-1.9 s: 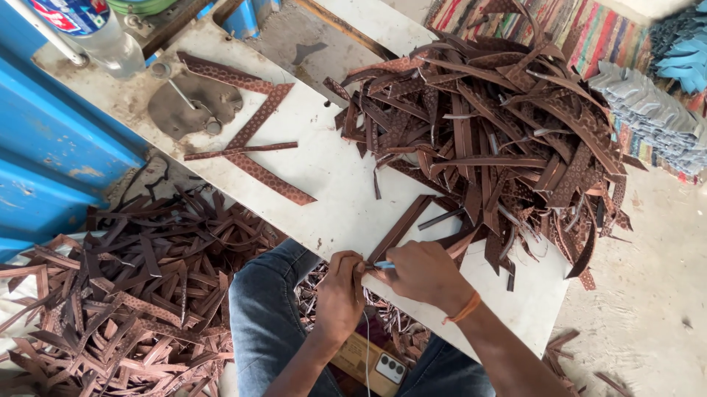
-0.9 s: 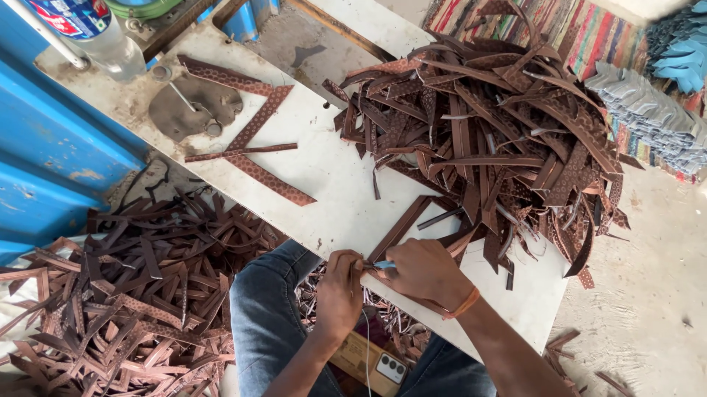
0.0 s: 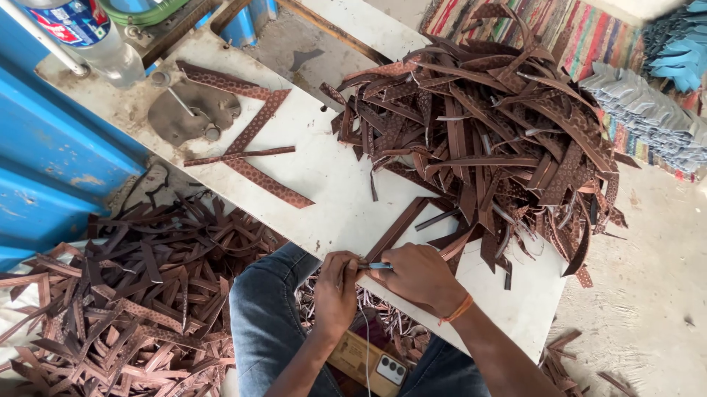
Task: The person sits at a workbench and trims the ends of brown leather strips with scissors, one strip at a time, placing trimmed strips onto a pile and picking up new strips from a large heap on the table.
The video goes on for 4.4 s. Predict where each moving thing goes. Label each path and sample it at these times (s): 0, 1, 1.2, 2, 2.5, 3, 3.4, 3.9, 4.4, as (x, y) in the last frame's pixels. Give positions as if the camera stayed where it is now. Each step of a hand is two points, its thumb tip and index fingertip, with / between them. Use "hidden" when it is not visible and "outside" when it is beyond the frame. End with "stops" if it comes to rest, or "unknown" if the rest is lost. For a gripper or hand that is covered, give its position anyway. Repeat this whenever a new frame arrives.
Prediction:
small blue-handled scissors: (377, 266) (380, 263) (377, 267) (371, 264) (374, 262) (373, 265) (368, 264) (399, 301) hidden
V-shaped brown leather strip: (379, 249) (377, 243) (376, 245) (375, 245) (377, 244) (376, 246) (375, 246) (389, 277) hidden
left hand: (354, 260)/(359, 263) (354, 255)/(349, 252) (354, 257)/(350, 254) (350, 255)/(347, 252) (354, 261)/(351, 257) (347, 258)/(343, 257) (347, 258)/(343, 259) (288, 270)/(292, 262) (308, 308)/(317, 303)
right hand: (373, 276)/(389, 270) (379, 268)/(390, 268) (379, 275)/(390, 271) (371, 269)/(384, 273) (373, 269)/(387, 271) (372, 272)/(388, 271) (368, 271)/(382, 272) (395, 317)/(400, 320) (337, 290)/(334, 277)

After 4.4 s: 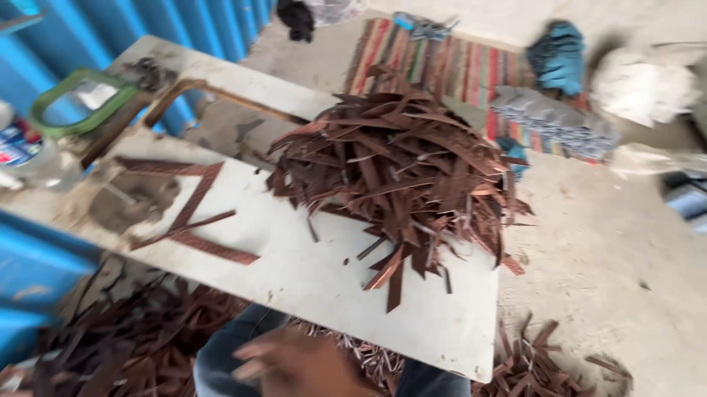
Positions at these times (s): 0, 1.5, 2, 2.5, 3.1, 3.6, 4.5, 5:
small blue-handled scissors: hidden hidden hidden (330, 270) (346, 306) (326, 300) (323, 302) (327, 298)
V-shaped brown leather strip: hidden (407, 201) (314, 304) (304, 288) (314, 284) stops
right hand: (272, 349)/(266, 337) (448, 249)/(441, 228) (390, 354)/(375, 330) (340, 301)/(331, 287) (337, 307)/(335, 302) (329, 310)/(337, 301) (332, 306)/(341, 303) (329, 303)/(340, 302)

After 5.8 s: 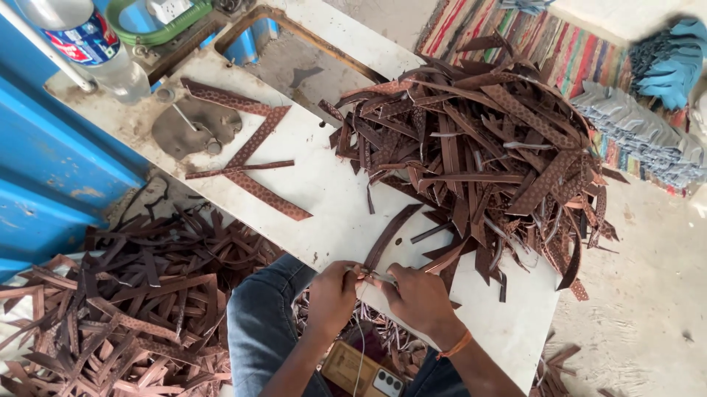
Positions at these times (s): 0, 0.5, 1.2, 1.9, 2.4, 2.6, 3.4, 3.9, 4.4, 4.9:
small blue-handled scissors: (382, 278) (376, 272) (374, 273) (393, 293) (514, 215) (577, 175) (564, 198) (487, 242) (416, 282) (389, 272)
V-shaped brown leather strip: hidden hidden hidden hidden hidden hidden (542, 184) (389, 239) (368, 252) (372, 249)
left hand: (356, 267)/(357, 266) (353, 264)/(359, 265) (353, 271)/(354, 269) (216, 305)/(231, 304) unknown
right hand: (380, 280)/(395, 279) (378, 278)/(389, 279) (374, 277)/(389, 277) (382, 294)/(396, 284) (492, 238)/(470, 233) (556, 171)/(565, 190) (537, 190)/(559, 189) (418, 274)/(417, 256) (395, 284)/(399, 268) (378, 275)/(383, 280)

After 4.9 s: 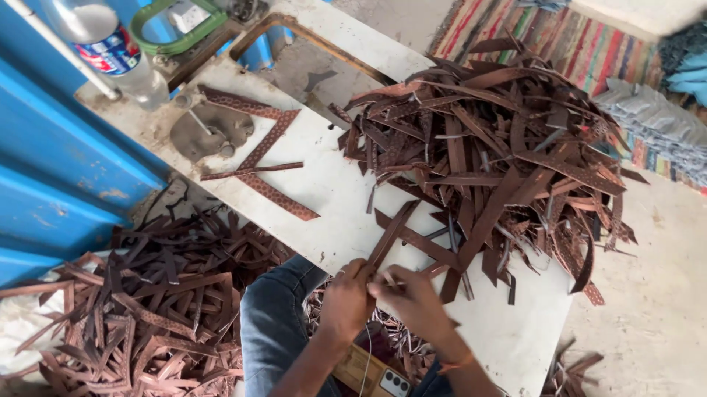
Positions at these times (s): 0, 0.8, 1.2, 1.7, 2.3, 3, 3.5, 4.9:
V-shaped brown leather strip: (374, 259) (386, 263) (387, 263) (388, 267) (383, 266) (384, 267) (386, 270) (379, 268)
left hand: (371, 280)/(372, 269) (374, 278)/(375, 278) (375, 279)/(376, 278) (378, 280)/(376, 281) (370, 276)/(371, 276) (377, 295)/(381, 285) (372, 281)/(373, 278) (359, 281)/(363, 280)
right hand: (380, 286)/(386, 291) (395, 293)/(408, 291) (397, 293)/(407, 294) (397, 295)/(408, 295) (395, 293)/(403, 294) (398, 296)/(407, 294) (394, 295)/(408, 297) (385, 286)/(398, 285)

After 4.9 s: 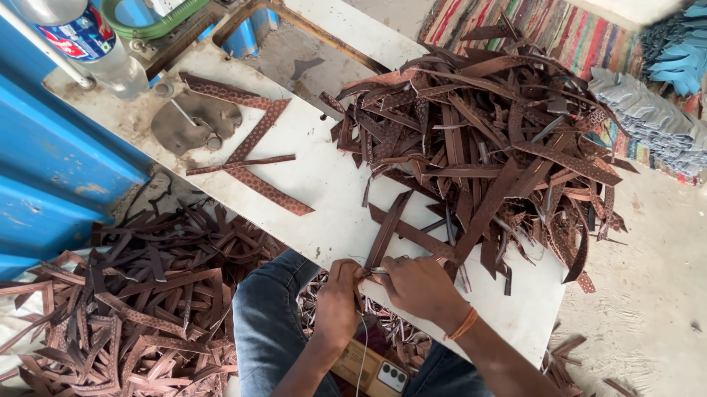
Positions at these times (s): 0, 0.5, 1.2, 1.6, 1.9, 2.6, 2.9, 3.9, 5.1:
small blue-handled scissors: (378, 270) (378, 275) (381, 275) (375, 273) (378, 272) (387, 301) (378, 304) hidden hidden
V-shaped brown leather strip: (373, 258) (375, 261) (376, 261) (375, 260) (377, 259) (352, 285) (315, 270) (375, 270) (350, 303)
left hand: (353, 272)/(357, 271) (353, 273)/(355, 271) (353, 271)/(355, 271) (355, 274)/(356, 272) (356, 273)/(357, 272) (303, 279)/(310, 275) (246, 299)/(264, 296) (329, 269)/(337, 265) (311, 304)/(322, 302)
right hand: (380, 276)/(393, 275) (380, 280)/(389, 273) (382, 281)/(397, 281) (379, 279)/(394, 275) (381, 279)/(395, 274) (379, 303)/(387, 298) (372, 313)/(373, 304) (388, 301)/(392, 303) (365, 331)/(366, 317)

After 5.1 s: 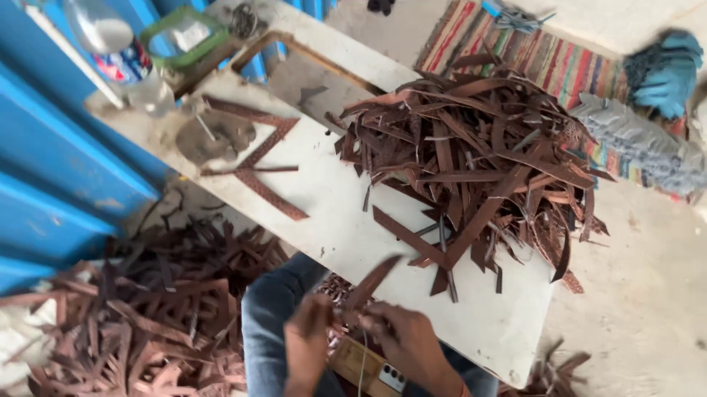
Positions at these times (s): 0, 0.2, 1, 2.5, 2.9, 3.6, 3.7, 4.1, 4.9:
small blue-handled scissors: hidden hidden (384, 283) hidden (462, 286) (445, 314) (445, 310) (408, 252) (409, 295)
V-shaped brown leather strip: (356, 302) (374, 290) (379, 267) (260, 294) hidden hidden hidden hidden hidden
V-shaped brown leather strip: (446, 261) (446, 261) (446, 261) (446, 261) (451, 272) (374, 279) (371, 277) (370, 274) (384, 275)
thin leather offcut: hidden hidden hidden hidden hidden (394, 269) (396, 267) (384, 268) (239, 271)
left hand: (321, 304)/(331, 303) (324, 285)/(339, 284) (351, 266)/(353, 270) (311, 333)/(309, 324) (368, 334)/(370, 324) (374, 276)/(368, 278) (368, 271)/(363, 262) (371, 286)/(369, 275) (244, 267)/(262, 270)
right hand: (370, 326)/(371, 314) (391, 311)/(389, 299) (380, 292)/(386, 273) (309, 318)/(296, 294) (444, 281)/(466, 276) (429, 308)/(430, 300) (428, 303)/(431, 295) (395, 263)/(406, 267) (396, 299)/(410, 286)

